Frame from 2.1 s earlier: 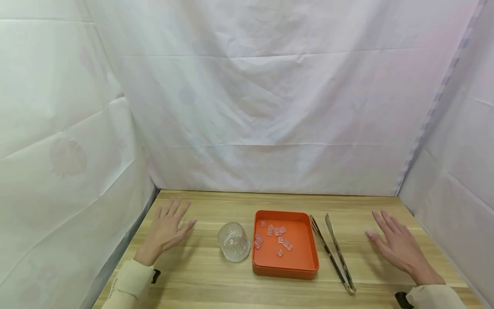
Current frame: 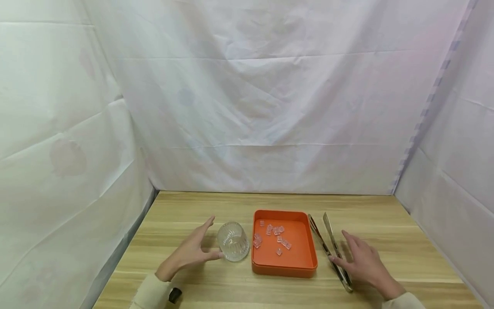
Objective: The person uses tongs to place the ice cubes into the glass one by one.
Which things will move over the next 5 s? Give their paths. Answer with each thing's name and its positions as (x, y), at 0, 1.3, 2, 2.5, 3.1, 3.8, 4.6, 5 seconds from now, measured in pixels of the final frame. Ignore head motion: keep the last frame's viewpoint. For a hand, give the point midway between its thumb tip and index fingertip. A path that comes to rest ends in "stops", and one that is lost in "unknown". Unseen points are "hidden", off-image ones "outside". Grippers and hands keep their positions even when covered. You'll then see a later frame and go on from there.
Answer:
ribbed clear glass: (233, 241) (233, 242) (234, 243) (235, 243) (235, 243) (235, 243) (230, 249) (231, 252)
metal tongs: (332, 254) (332, 253) (333, 253) (334, 251) (338, 247) (342, 246) (344, 245) (347, 241)
left hand: (217, 236) (230, 243) (235, 239) (236, 241) (236, 240) (236, 242) (232, 246) (234, 249)
right hand: (339, 246) (333, 255) (333, 253) (335, 253) (343, 252) (339, 243) (341, 243) (344, 237)

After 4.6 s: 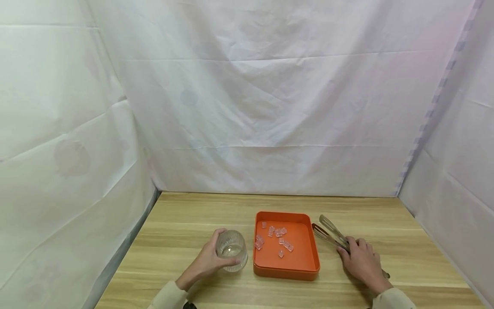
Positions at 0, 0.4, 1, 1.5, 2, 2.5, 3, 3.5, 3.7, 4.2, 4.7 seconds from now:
ribbed clear glass: (232, 251) (232, 253) (237, 256) (237, 256) (237, 256) (238, 255) (242, 255) stops
metal tongs: (347, 247) (349, 243) (337, 240) (332, 250) (334, 252) (337, 251) (343, 254) (334, 254) (331, 255) stops
left hand: (234, 247) (235, 250) (240, 254) (240, 253) (241, 253) (241, 252) (246, 253) stops
right hand: (344, 245) (346, 240) (330, 239) (323, 251) (325, 253) (328, 254) (333, 257) (324, 258) (321, 260) (320, 261) (316, 260)

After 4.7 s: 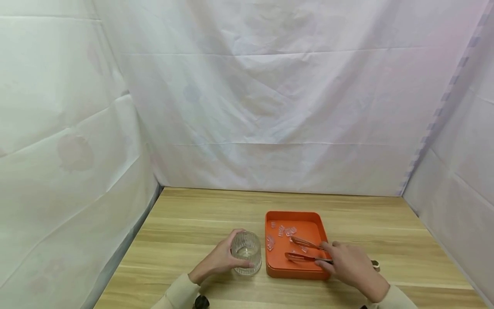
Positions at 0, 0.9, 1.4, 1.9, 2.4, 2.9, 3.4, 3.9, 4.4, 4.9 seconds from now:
metal tongs: (332, 256) (333, 259) (333, 259) (335, 257) (335, 252) (334, 248) (331, 243) (326, 239) (315, 235) (303, 233)
clear ice cube: (293, 252) (294, 247) (295, 245) (295, 243) (293, 234) (293, 228) (290, 224) (283, 220) (271, 217) (258, 220)
left hand: (249, 248) (251, 252) (250, 249) (250, 249) (250, 250) (253, 257) stops
right hand: (319, 259) (322, 263) (323, 263) (325, 260) (324, 255) (321, 250) (319, 247) (315, 243) (305, 238) (293, 238)

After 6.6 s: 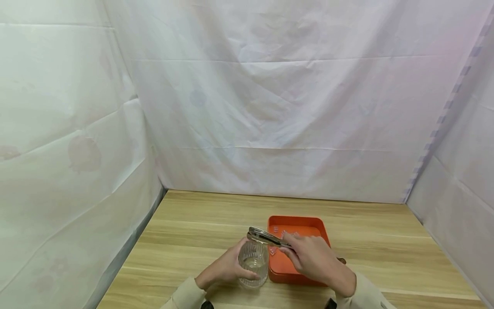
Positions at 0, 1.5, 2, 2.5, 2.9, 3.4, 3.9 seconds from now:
metal tongs: (293, 247) (318, 240) (330, 244) (334, 249) (335, 251) (334, 253) (336, 255)
right hand: (283, 253) (306, 243) (318, 247) (324, 254) (325, 258) stops

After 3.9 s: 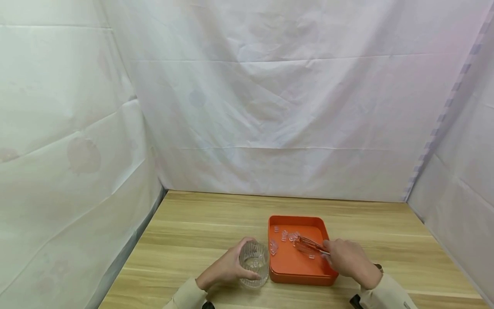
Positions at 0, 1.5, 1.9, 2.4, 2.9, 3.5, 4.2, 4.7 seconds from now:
metal tongs: (337, 255) (334, 248) (334, 245) (332, 242) (329, 239) (321, 237) (307, 239) (300, 242)
clear ice cube: (299, 242) (296, 230) (296, 225) (294, 221) (290, 216) (280, 214) (264, 219) (257, 224)
right hand: (327, 260) (323, 253) (323, 249) (322, 245) (319, 241) (309, 240) (294, 242) (287, 246)

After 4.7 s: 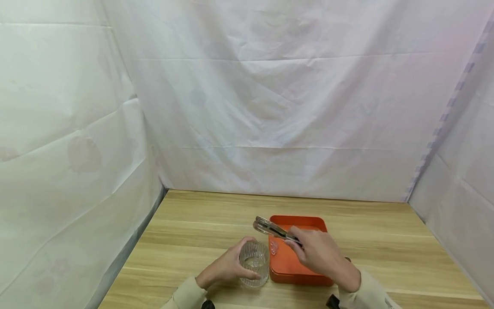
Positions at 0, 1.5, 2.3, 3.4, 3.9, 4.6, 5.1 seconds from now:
metal tongs: (300, 242) (298, 245) (298, 246) (321, 238) (328, 240) (331, 242) (331, 243)
right hand: (287, 247) (285, 250) (285, 251) (309, 239) (317, 243) (321, 246) (321, 249)

